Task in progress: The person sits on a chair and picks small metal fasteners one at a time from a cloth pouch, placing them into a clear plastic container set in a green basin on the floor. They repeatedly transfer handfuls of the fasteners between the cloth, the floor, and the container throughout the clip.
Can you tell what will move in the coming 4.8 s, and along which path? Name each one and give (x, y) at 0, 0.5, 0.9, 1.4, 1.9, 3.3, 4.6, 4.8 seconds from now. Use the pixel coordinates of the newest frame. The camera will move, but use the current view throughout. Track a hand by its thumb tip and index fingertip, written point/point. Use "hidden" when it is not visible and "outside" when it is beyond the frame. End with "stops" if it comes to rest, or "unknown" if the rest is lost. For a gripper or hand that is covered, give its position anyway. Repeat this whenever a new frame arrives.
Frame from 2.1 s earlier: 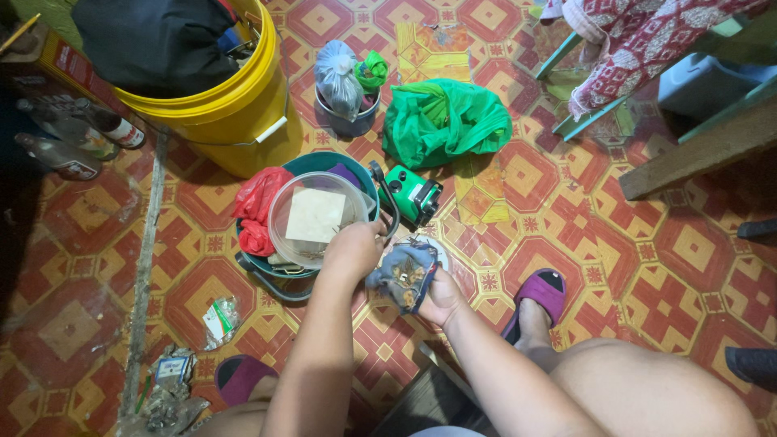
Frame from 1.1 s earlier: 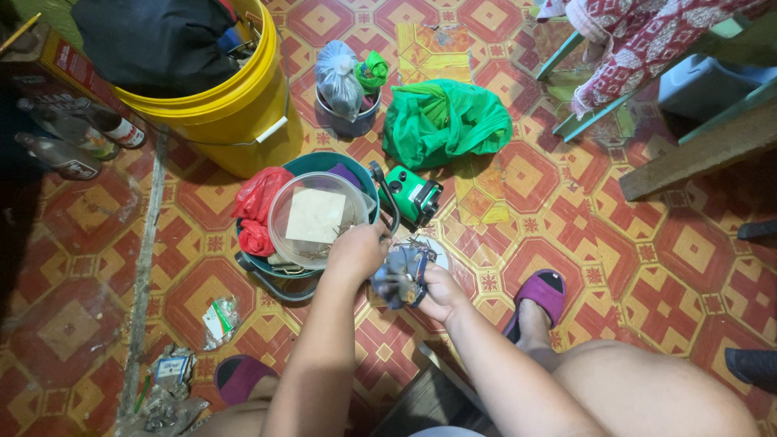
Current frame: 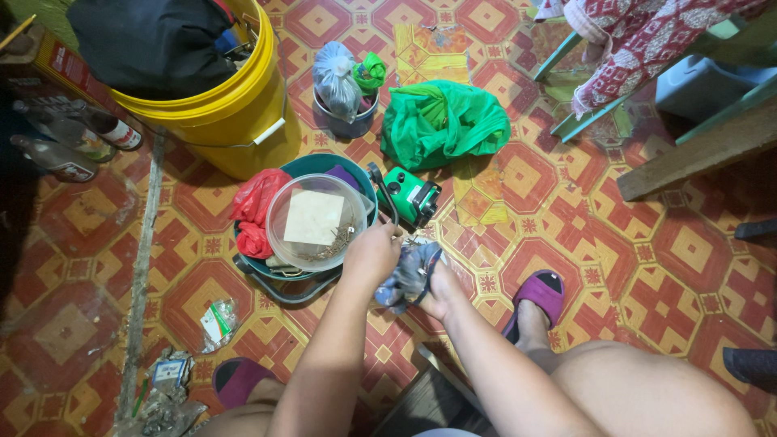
grey-blue cloth: (408, 276) (406, 275) (413, 272) (413, 269) (417, 268) (396, 311) (394, 331) (402, 338)
handful of metal nails: (398, 238) (397, 237) (401, 245) (401, 258) (402, 261) (402, 267) hidden hidden
left hand: (399, 241)/(397, 235) (398, 237)/(397, 232) (404, 241)/(404, 235) (391, 238)/(408, 250) (393, 243)/(408, 257) (401, 257)/(408, 257) (382, 289)/(378, 289) (402, 306)/(393, 302)
right hand: (422, 246)/(404, 250) (413, 254)/(397, 256) (428, 245)/(403, 247) (412, 252)/(396, 250) (412, 253)/(400, 254) (390, 322)/(380, 327) (394, 369)/(378, 372) (393, 376)/(381, 378)

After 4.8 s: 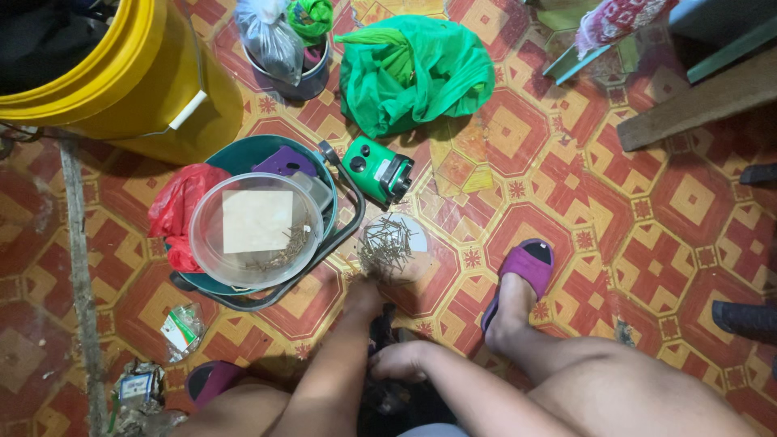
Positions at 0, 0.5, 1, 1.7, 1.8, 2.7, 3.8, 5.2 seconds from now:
grey-blue cloth: (381, 334) (383, 331) (369, 342) (380, 349) (380, 346) (378, 343) (367, 370) (353, 329)
left hand: (380, 292)/(372, 286) (384, 274)/(387, 266) (341, 288)/(334, 284) (357, 248)/(351, 243) (357, 251)/(351, 248) (359, 246)/(350, 242) (287, 239)/(278, 236) (342, 303)/(337, 301)
right hand: (373, 378)/(362, 378) (374, 376)/(359, 377) (375, 376)/(358, 376) (376, 370)/(362, 370) (372, 368)/(360, 372) (369, 368)/(355, 371) (365, 344)/(354, 355) (353, 302)/(334, 308)

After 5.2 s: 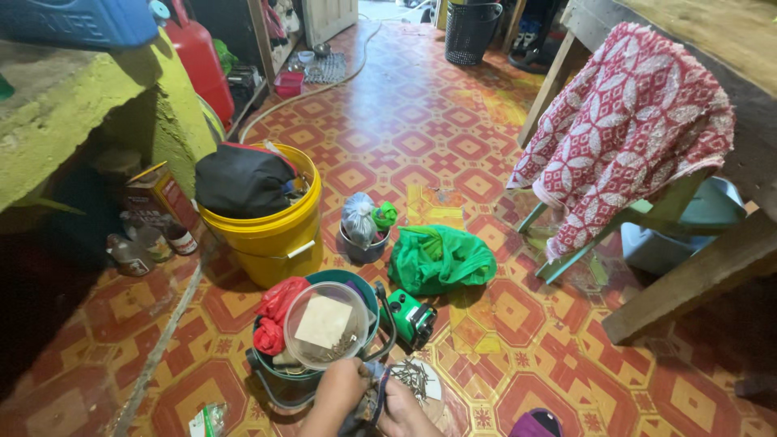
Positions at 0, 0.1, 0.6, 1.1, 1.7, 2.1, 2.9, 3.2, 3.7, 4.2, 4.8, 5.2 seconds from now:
grey-blue cloth: (369, 395) (369, 395) (369, 404) (363, 404) (367, 405) (365, 404) (370, 387) (367, 385) (367, 381) (361, 410) outside (327, 433)
handful of metal nails: hidden hidden (365, 359) (361, 358) (362, 360) (357, 358) (354, 359) (353, 372) (352, 377) (359, 353) hidden hidden
left hand: (365, 375)/(361, 374) (367, 371)/(363, 370) (361, 358)/(367, 353) (362, 358)/(368, 352) (366, 361)/(366, 354) (360, 358)/(363, 355) (361, 372)/(354, 354) (357, 368)/(359, 358) (347, 356)/(353, 365) (357, 336)/(363, 340) (401, 393)/(406, 398) (396, 379)/(400, 385)
right hand: (374, 371)/(360, 373) (375, 370)/(361, 371) (379, 371)/(364, 374) (372, 374)/(360, 373) (373, 373)/(361, 374) (381, 364)/(362, 367) (374, 368)/(355, 357) (368, 370)/(355, 364) (369, 374)/(357, 367) (369, 401)/(355, 399) outside outside

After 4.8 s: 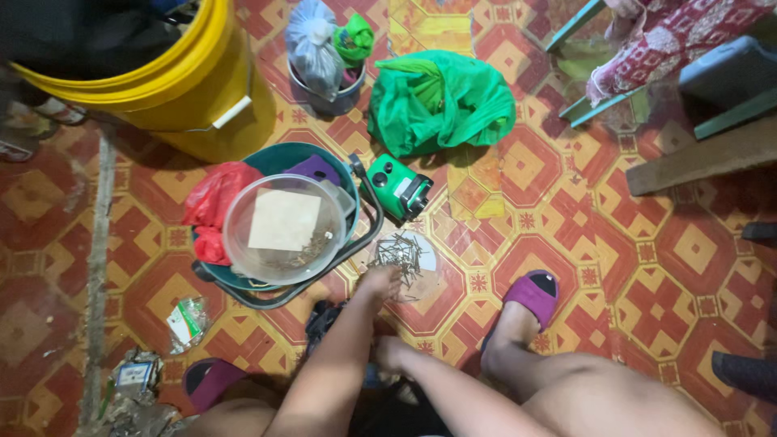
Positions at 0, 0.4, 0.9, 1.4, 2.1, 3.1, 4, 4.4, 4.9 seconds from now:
grey-blue cloth: (325, 325) (319, 322) (325, 332) (350, 342) (355, 341) (343, 305) (352, 310) stops
handful of metal nails: hidden hidden hidden hidden hidden (319, 272) (344, 282) (349, 286) (351, 282)
left hand: (394, 268)/(399, 269) (387, 253)/(391, 256) (416, 265)/(418, 249) (292, 230)/(292, 228) (303, 261)/(305, 259) (320, 280)/(323, 274) (347, 289)/(342, 283) (343, 295)/(342, 292) (344, 291)/(348, 286)
right hand: (373, 373)/(365, 359) (362, 349)/(359, 351) (372, 351)/(367, 338) (371, 332)/(370, 337) (374, 328)/(377, 332) (363, 297)/(351, 270) (366, 290)/(351, 278) stops

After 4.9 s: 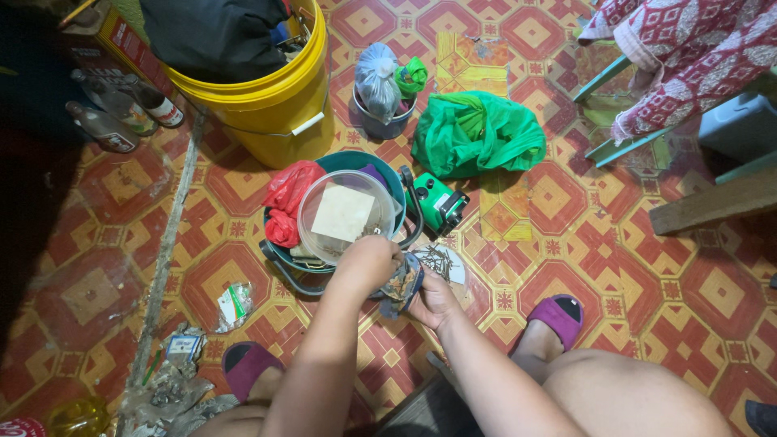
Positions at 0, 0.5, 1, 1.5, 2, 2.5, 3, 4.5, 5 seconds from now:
grey-blue cloth: (401, 283) (399, 284) (393, 289) (388, 292) (398, 283) (409, 281) (402, 283) (382, 327) (396, 297)
handful of metal nails: (399, 255) (396, 250) (393, 250) (376, 250) (395, 248) (406, 253) (401, 256) hidden hidden
left hand: (394, 262)/(396, 259) (400, 253)/(398, 247) (395, 260)/(392, 255) (372, 250)/(376, 242) (397, 255)/(396, 247) (410, 268)/(403, 251) (406, 269)/(402, 260) (391, 224)/(387, 223) (353, 236)/(352, 240)
right hand: (411, 266)/(395, 257) (410, 266)/(396, 255) (401, 268)/(393, 262) (402, 264)/(394, 265) (409, 262)/(392, 260) (412, 261)/(396, 259) (410, 262)/(389, 261) (398, 306)/(382, 306) (407, 290)/(395, 287)

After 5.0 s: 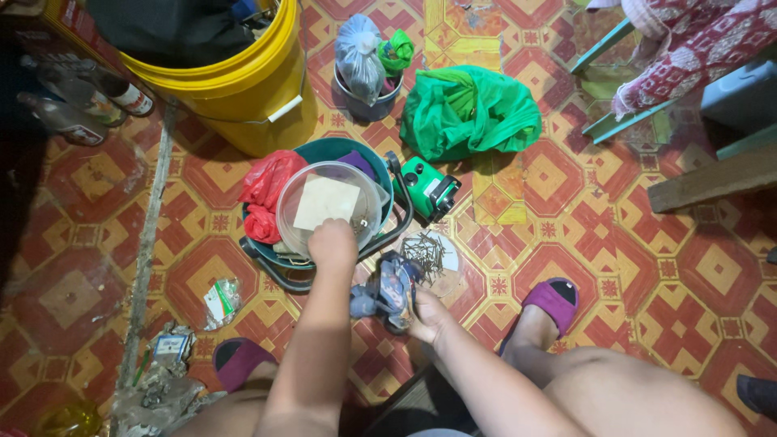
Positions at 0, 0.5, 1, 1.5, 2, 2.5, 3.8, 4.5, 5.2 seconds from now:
grey-blue cloth: (388, 291) (387, 269) (399, 272) (399, 274) (396, 276) (394, 281) (408, 262) (399, 276) (348, 310)
handful of metal nails: hidden hidden (399, 243) (386, 227) (396, 235) (395, 238) (388, 245) (386, 238) hidden
left hand: (341, 229)/(341, 233) (343, 233)/(337, 232) (398, 255)/(398, 252) (384, 226)/(387, 221) (399, 239)/(398, 235) (400, 239)/(399, 236) (382, 221)/(394, 236) (377, 213)/(401, 209) (399, 267)/(409, 267)
right hand: (399, 284)/(387, 281) (403, 269)/(395, 251) (413, 260)/(393, 248) (408, 255)/(394, 250) (407, 254)/(392, 251) (404, 254)/(391, 252) (394, 257)/(382, 251) (420, 262)/(398, 254) (384, 350)/(380, 353)

